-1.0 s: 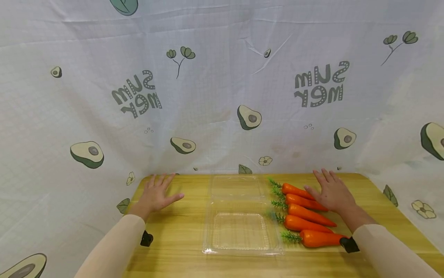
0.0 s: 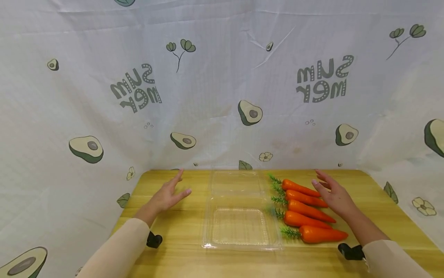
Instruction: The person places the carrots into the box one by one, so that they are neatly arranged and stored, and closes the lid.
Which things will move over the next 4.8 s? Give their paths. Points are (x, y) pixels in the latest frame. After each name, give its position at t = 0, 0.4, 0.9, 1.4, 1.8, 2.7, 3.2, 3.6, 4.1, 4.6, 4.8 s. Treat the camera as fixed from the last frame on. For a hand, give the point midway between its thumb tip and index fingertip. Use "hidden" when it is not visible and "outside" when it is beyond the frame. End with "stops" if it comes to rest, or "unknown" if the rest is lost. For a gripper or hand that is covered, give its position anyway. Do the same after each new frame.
orange carrot with green top: (321, 235) (321, 235) (321, 235) (321, 235) (321, 235) (318, 236) (317, 239) (317, 238) (322, 230) (310, 221) (303, 218)
left hand: (194, 179) (196, 179) (200, 183) (207, 189) (212, 193) (218, 196) stops
right hand: (324, 177) (325, 181) (324, 194) (319, 210) (317, 223) (313, 237) (313, 240) (314, 239) (322, 228) (310, 219) (305, 219)

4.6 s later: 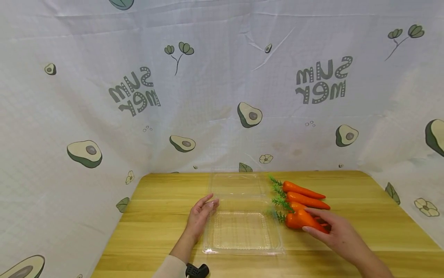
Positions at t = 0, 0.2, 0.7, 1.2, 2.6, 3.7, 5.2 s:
orange carrot with green top: (312, 223) (306, 221) (293, 220) (284, 219) (257, 228) (244, 237) (244, 244)
right hand: (313, 222) (307, 221) (294, 221) (285, 219) (257, 229) (240, 240) (240, 244)

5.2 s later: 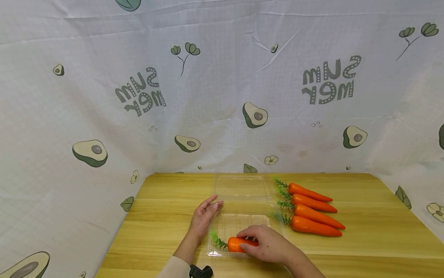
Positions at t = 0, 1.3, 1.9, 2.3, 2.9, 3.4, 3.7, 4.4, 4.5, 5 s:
orange carrot with green top: (314, 227) (314, 227) (314, 227) (314, 227) (309, 224) (309, 224) (309, 224) (314, 209) (314, 208) (312, 202)
right hand: (245, 246) (283, 214) (307, 211) (316, 217) (314, 224) (313, 226) (314, 225) (321, 209) (321, 208) (321, 203)

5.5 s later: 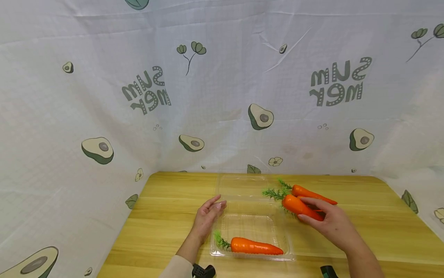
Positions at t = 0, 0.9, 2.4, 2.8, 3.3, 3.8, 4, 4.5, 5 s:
orange carrot with green top: (302, 208) (280, 214) (253, 228) (252, 230) stops
right hand: (308, 212) (285, 217) (254, 230) (252, 232) (252, 234) (252, 233) (252, 233) (252, 232) (255, 226)

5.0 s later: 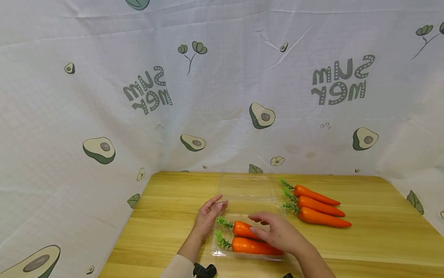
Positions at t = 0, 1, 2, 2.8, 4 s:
right hand: (257, 226) (284, 208) (317, 205) (319, 214) (318, 218)

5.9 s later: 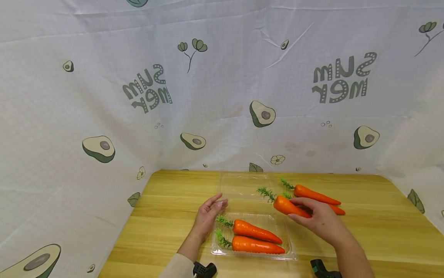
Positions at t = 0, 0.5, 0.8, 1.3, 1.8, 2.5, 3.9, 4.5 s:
orange carrot with green top: (293, 209) (280, 211) (275, 212) (264, 214) (258, 217) (254, 217) stops
right hand: (297, 211) (286, 213) (279, 215) (269, 217) (263, 220) (259, 221) (260, 219) (276, 207)

